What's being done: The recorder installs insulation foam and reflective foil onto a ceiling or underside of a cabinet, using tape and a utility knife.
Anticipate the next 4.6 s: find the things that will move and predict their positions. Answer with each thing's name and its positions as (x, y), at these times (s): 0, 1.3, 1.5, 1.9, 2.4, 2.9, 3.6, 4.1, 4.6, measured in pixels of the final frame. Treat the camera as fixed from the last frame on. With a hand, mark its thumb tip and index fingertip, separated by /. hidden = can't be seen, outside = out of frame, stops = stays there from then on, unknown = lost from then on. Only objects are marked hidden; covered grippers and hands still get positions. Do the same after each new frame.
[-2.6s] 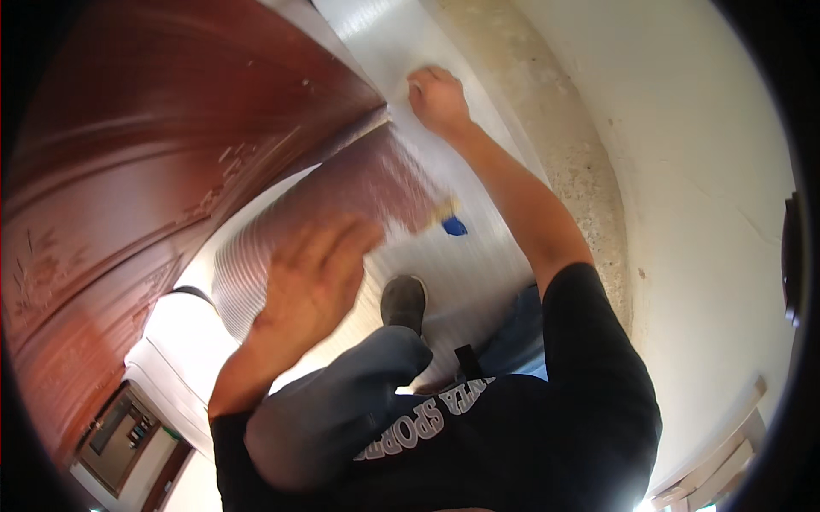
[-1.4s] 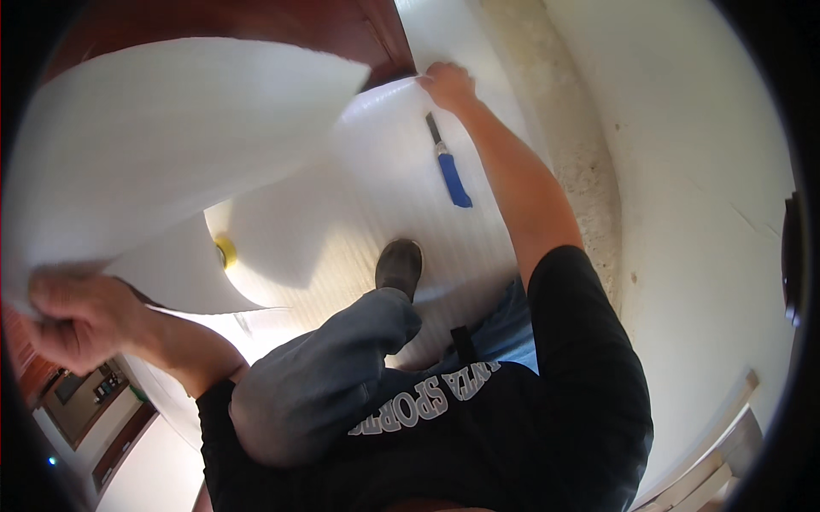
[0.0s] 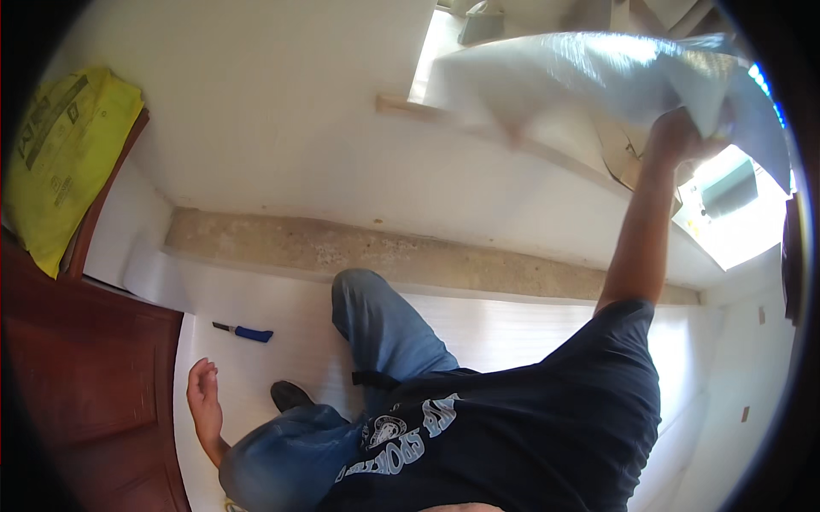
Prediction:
foil-backed foam offcut: (602, 83) (509, 100) (494, 104) (494, 104) (494, 104) (494, 104) (494, 104) (494, 104) hidden
blue utility knife: (246, 333) (246, 333) (246, 333) (246, 333) (246, 333) (247, 328) (247, 322) (238, 374) (241, 381)
left hand: (209, 374)/(205, 360) (278, 492)/(277, 487) (295, 511)/(301, 511) (284, 482)/(287, 477) outside outside (300, 494)/(292, 495) outside outside/(299, 507)
right hand: (702, 87)/(722, 95) (292, 504)/(278, 505) (264, 467)/(258, 471) (284, 393)/(276, 394) (259, 322)/(250, 314) (279, 287)/(281, 277) (275, 310)/(277, 298) (254, 336)/(249, 331) (246, 350)/(237, 342)

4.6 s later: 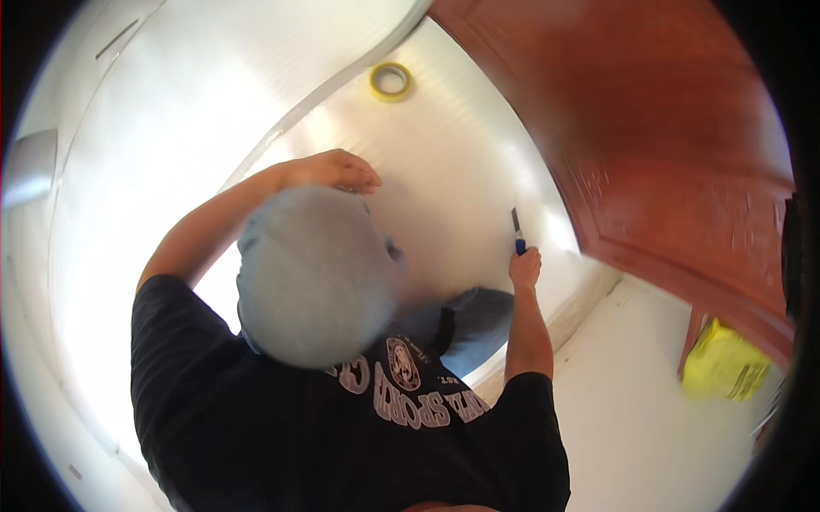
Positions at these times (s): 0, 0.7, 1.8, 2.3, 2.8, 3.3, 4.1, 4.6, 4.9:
blue utility knife: (519, 242) (483, 190) stops
yellow tape roll: (389, 82) (376, 87) (409, 26) (387, 43) (405, 4) (410, 7) (399, 45) (360, 66) (388, 89)
left hand: (372, 161)/(378, 168) (314, 105)/(319, 78) (353, 104)/(346, 71) (374, 80)/(370, 50) (373, 74)/(370, 47) (371, 67)/(374, 43) (385, 28)/(397, 33) stops
right hand: (519, 245)/(529, 242) (367, 89)/(363, 76) (376, 32)/(381, 36) (365, 34)/(369, 23) (369, 8)/(374, 7) (369, 9)/(385, 2) (348, 41)/(351, 39) (333, 66)/(325, 57) (387, 54)/(392, 63)

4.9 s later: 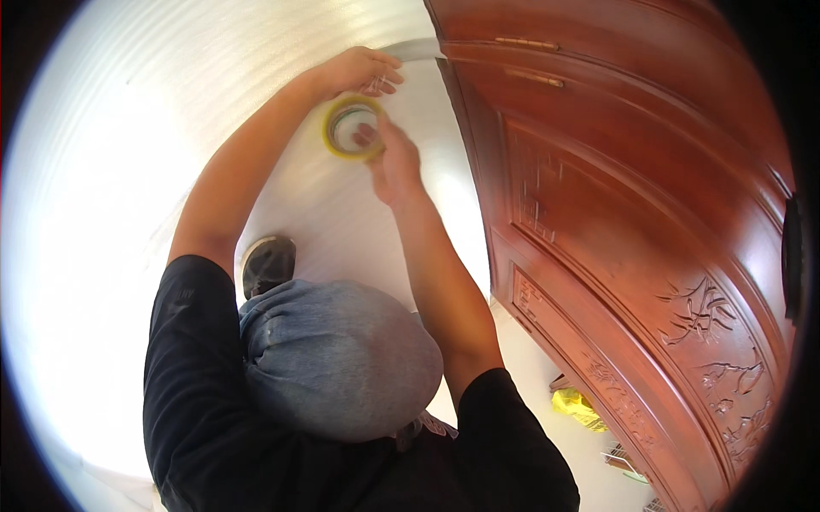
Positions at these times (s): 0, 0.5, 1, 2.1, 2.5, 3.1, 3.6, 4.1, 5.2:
blue utility knife: (428, 282) (428, 282) hidden (437, 283) (442, 235) (443, 106) (419, 202) stops
yellow tape roll: (355, 128) (348, 115) (376, 95) (375, 99) (372, 103) (367, 102) (340, 142) (256, 215) (256, 215)
left hand: (388, 68)/(396, 68) (388, 57)/(394, 63) (392, 49)/(403, 59) (402, 65)/(413, 65) (399, 71)/(413, 69) (396, 70)/(416, 65) (379, 119)/(397, 120) (411, 46)/(428, 41) (426, 39)/(421, 32)
right hand: (380, 119)/(377, 117) (342, 127)/(356, 113) (379, 108)/(381, 96) (430, 293)/(438, 289) (432, 243)/(443, 224) (440, 117)/(438, 94) (423, 210)/(428, 195) (405, 91)/(433, 71) (419, 87)/(420, 82)

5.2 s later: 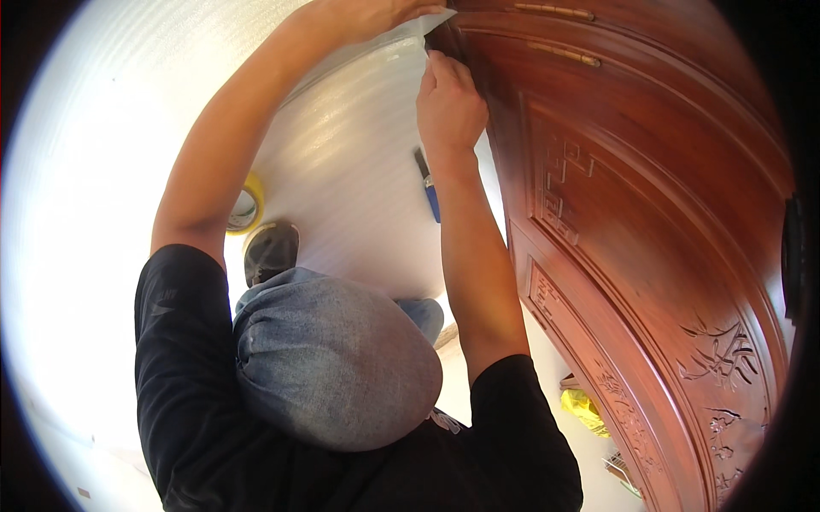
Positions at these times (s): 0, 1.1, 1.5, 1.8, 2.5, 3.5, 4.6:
left hand: (439, 6)/outside (430, 24)/(444, 11) (371, 92)/(379, 51) (379, 97)/(391, 55) (258, 130)/(271, 86) (166, 224)/(140, 201) (224, 511)/(219, 504)
right hand: (433, 62)/(435, 56) (427, 90)/(427, 74) (417, 34)/(403, 23) (413, 31)/(403, 19) (421, 32)/(418, 18) (425, 204)/(449, 196) outside

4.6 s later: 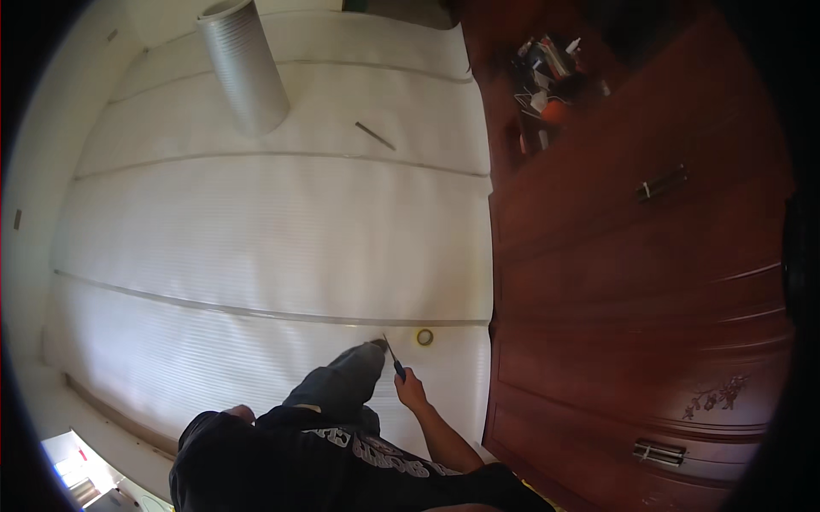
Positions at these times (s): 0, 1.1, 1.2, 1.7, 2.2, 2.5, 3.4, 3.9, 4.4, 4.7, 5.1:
blue utility knife: (398, 367) (454, 219) (442, 161) (416, 67) (410, 73) outside outside outside (360, 8) (350, 13) (341, 16)
roll of foil insulation foam: (243, 67) (243, 67) (243, 67) (230, 74) (227, 50) (240, 30) (269, 20) stops
left hand: (253, 419)/(249, 416) (264, 95)/(266, 86) (252, 75)/(252, 66) (253, 13)/(241, 4) outside outside outside outside (333, 20)/(332, 23) stops
right hand: (397, 376)/(403, 372) (438, 231)/(440, 236) (439, 171)/(441, 177) (413, 76)/(416, 81) (410, 77)/(414, 83) (400, 2)/(405, 5) outside outside (360, 9)/(358, 12) (350, 13)/(348, 17) (341, 16)/(339, 20)

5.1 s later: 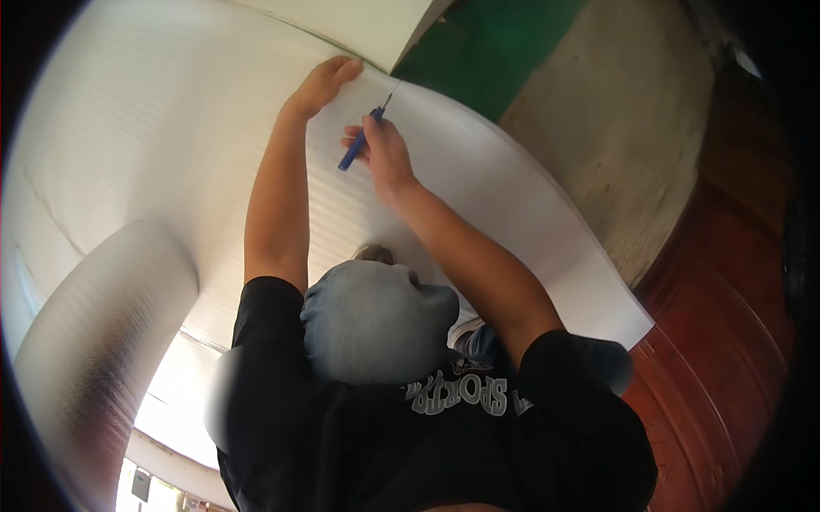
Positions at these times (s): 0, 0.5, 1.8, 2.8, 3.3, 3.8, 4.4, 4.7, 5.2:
blue utility knife: (364, 133) (352, 120) (403, 152) (385, 104) (383, 135) (371, 117) (362, 131) (361, 132) (366, 122)
left hand: (358, 64)/(358, 72) (368, 72)/(359, 75) (346, 56)/(343, 55) (352, 49)/(352, 54) (357, 58)/(339, 52) (370, 57)/(344, 51) (368, 61)/(342, 55) stops
right hand: (370, 119)/(360, 123) (359, 104)/(349, 110) (391, 161)/(402, 149) (378, 114)/(390, 95) (394, 117)/(390, 109) (378, 95)/(375, 95) (380, 93)/(367, 102) (375, 98)/(363, 109) (377, 92)/(368, 104)

